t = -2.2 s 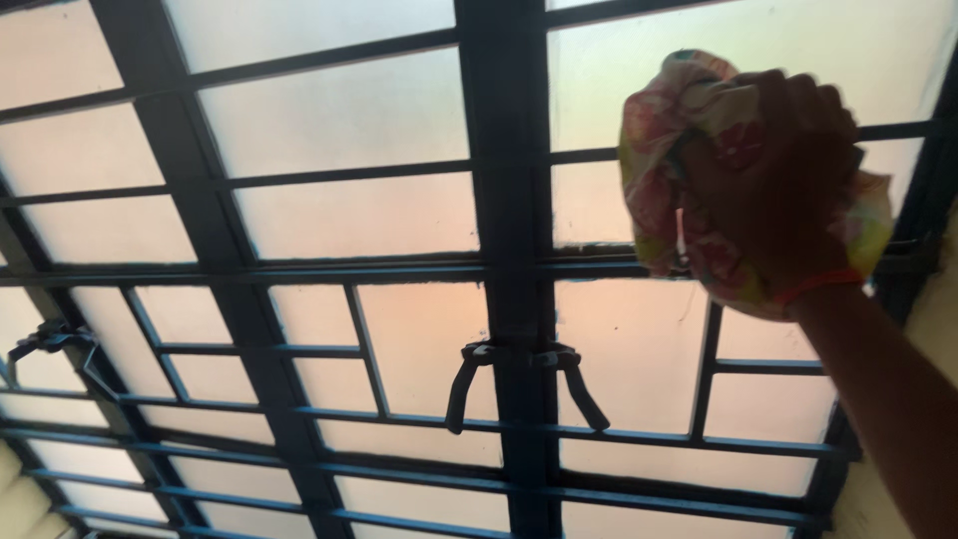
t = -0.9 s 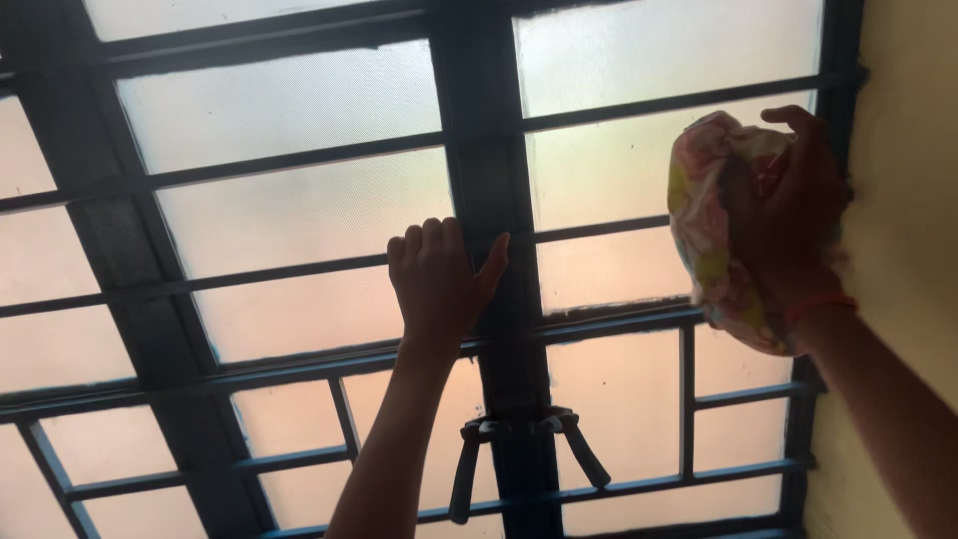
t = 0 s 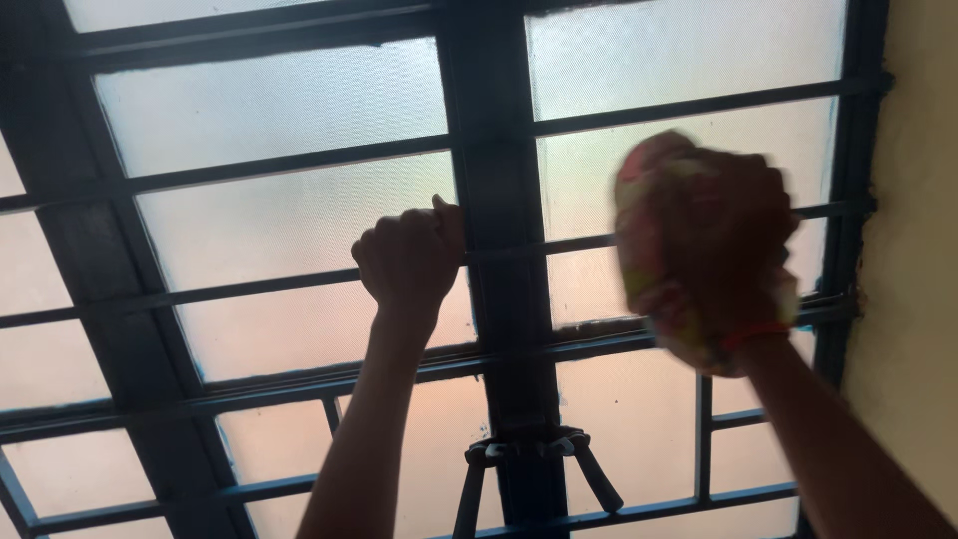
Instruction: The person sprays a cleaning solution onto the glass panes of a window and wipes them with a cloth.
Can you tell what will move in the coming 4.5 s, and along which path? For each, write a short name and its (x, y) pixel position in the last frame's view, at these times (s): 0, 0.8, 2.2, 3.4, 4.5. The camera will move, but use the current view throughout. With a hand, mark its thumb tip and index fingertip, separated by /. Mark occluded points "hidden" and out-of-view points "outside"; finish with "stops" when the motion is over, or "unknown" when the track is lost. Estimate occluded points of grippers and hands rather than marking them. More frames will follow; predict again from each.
colorful floral cloth: (686, 252) (710, 243) (691, 267) (651, 285) (696, 272)
left hand: (443, 194)/(432, 256) (497, 246)/(442, 266) (532, 279)/(461, 278) (526, 336)/(454, 258) (521, 328)/(449, 262)
right hand: (642, 218)/(679, 179) (681, 190)/(714, 177) (628, 260)/(649, 200) (602, 261)/(622, 211) (653, 231)/(680, 185)

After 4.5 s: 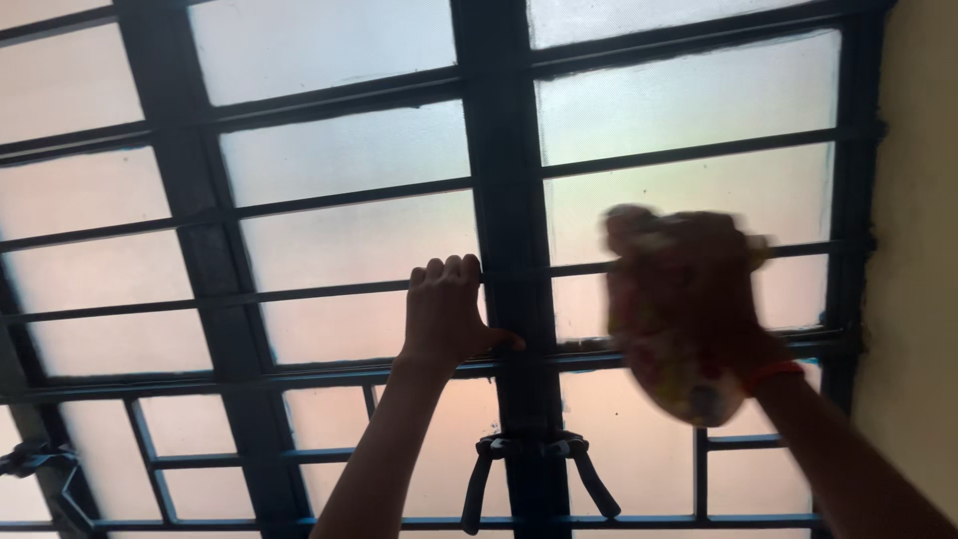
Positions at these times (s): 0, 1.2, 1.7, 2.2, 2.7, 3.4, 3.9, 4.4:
colorful floral cloth: (671, 311) (686, 310) (655, 319) (629, 312) (721, 306) (666, 316) (642, 312) (703, 295)
right hand: (636, 273)/(661, 236) (672, 234)/(692, 234) (610, 283)/(626, 250) (594, 241)/(619, 236) (678, 253)/(716, 241) (623, 314)/(625, 251) (631, 258)/(637, 240) (675, 255)/(698, 225)

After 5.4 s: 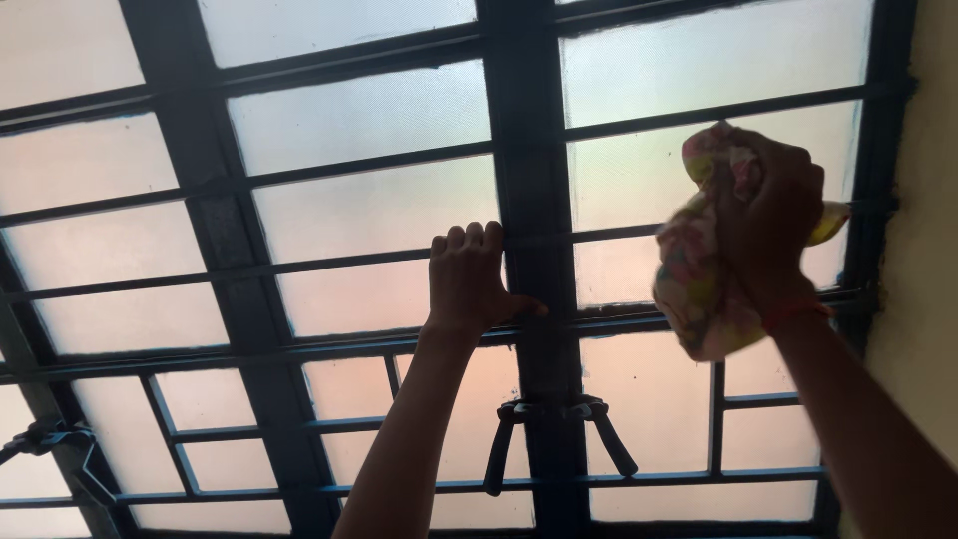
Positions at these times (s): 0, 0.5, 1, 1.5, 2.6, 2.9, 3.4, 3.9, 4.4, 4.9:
colorful floral cloth: (723, 244) (644, 268) (802, 227) (576, 258) (588, 276) (711, 265) (770, 225) (632, 268) (594, 278) (739, 240)
left hand: (544, 312)/(490, 250) (544, 314)/(490, 252) (545, 316)/(490, 253) (532, 289)/(492, 251) (545, 296)/(496, 251) (549, 306)/(494, 251) (524, 241)/(498, 248) stops
right hand: (718, 164)/(731, 143) (605, 216)/(604, 196) (832, 152)/(851, 134) (572, 196)/(581, 161) (554, 219)/(570, 198) (655, 230)/(663, 202) (779, 172)/(831, 147) (589, 237)/(589, 219) (553, 230)/(563, 209) (690, 197)/(727, 161)

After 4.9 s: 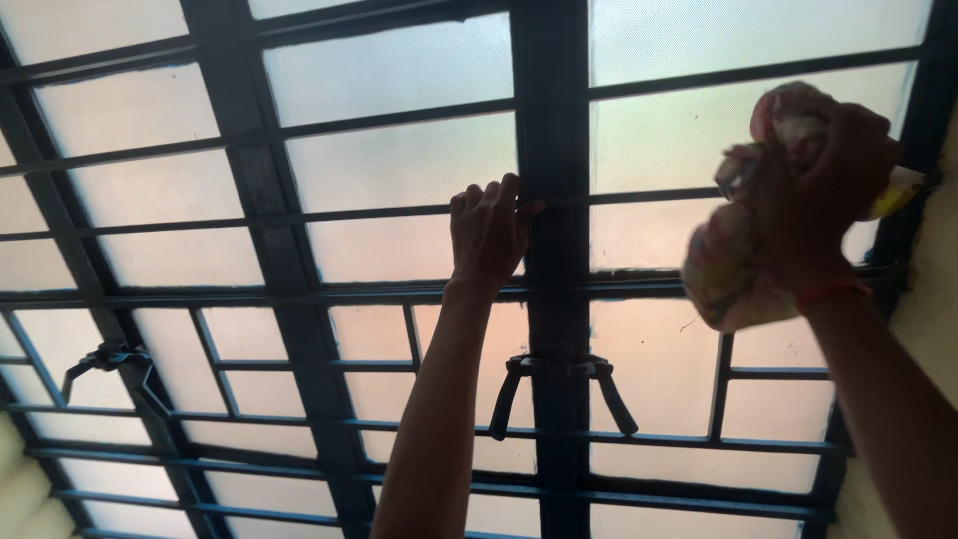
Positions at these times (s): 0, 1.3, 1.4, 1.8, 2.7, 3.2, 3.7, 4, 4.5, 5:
colorful floral cloth: (771, 207) (744, 214) (793, 202) (644, 228) (702, 230) (522, 238) (517, 220) (512, 230) (610, 233) (616, 237)
left hand: (539, 201)/(515, 202) (556, 229)/(511, 202) (560, 235)/(511, 202) (561, 234)/(509, 199) (399, 219)/(395, 202) (379, 212)/(385, 207) (374, 210)/(380, 200) (369, 211)/(378, 200) (376, 211)/(384, 202) (381, 211)/(388, 201)
right hand: (723, 158)/(769, 119) (686, 161)/(703, 162) (735, 145)/(754, 140) (602, 211)/(627, 166) (660, 211)/(701, 161) (482, 201)/(485, 158) (472, 181)/(503, 152) (466, 208)/(461, 191) (569, 183)/(590, 177) (580, 213)/(606, 165)

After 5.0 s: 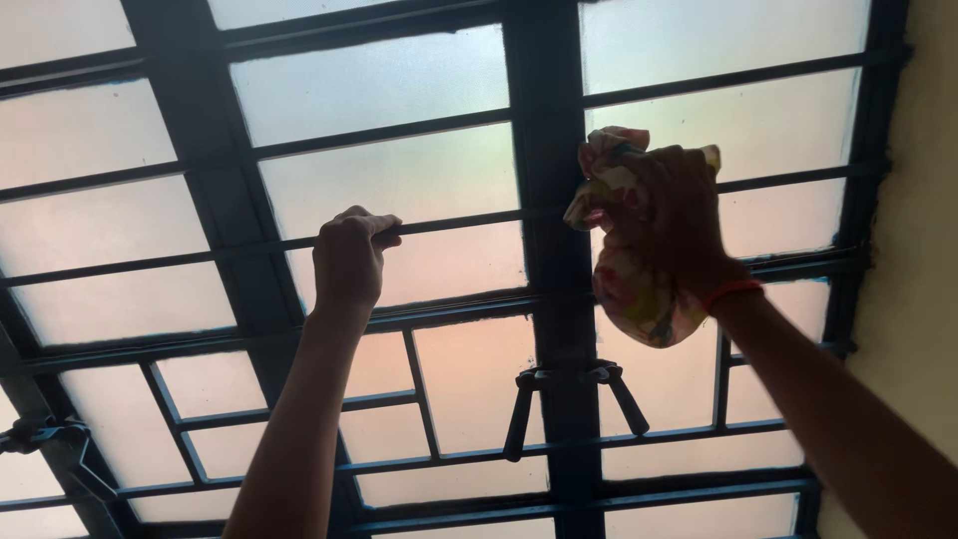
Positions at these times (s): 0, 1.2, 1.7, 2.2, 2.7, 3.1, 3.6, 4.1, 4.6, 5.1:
colorful floral cloth: (639, 237) (782, 175) (707, 197) (732, 206) (750, 220) (654, 257) (679, 244) (705, 265) (683, 273) (734, 265)
left hand: (389, 233)/(396, 221) (619, 198)/(607, 205) (600, 210)/(601, 203) (556, 234)/(525, 203) (569, 306)/(520, 204) stops
right hand: (601, 217)/(623, 169) (806, 110)/(868, 71) (675, 201)/(684, 169) (692, 247)/(723, 192) (714, 253)/(766, 204) (644, 293)/(642, 238) (645, 270)/(667, 224) (689, 294)/(684, 258) (650, 305)/(670, 257) (708, 286)/(712, 248)

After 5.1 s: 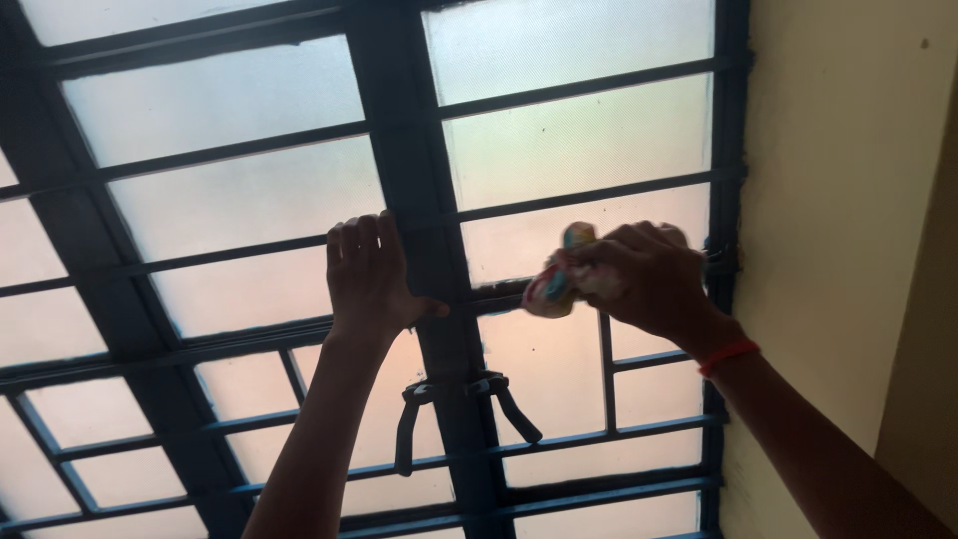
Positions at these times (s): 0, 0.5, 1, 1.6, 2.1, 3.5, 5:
colorful floral cloth: (591, 269) (534, 285) (607, 242) (624, 255) (605, 279) (536, 312) (629, 269)
left hand: (445, 309)/(384, 219) (446, 314)/(383, 208) (454, 316)/(403, 221) (454, 316)/(400, 215) (457, 315)/(401, 214) (394, 323)/(387, 329) (390, 320)/(387, 331)
right hand: (571, 291)/(567, 254) (507, 316)/(502, 277) (564, 251)/(594, 216) (589, 274)/(612, 230) (563, 302)/(570, 267) (513, 347)/(515, 298) (605, 273)/(619, 237)

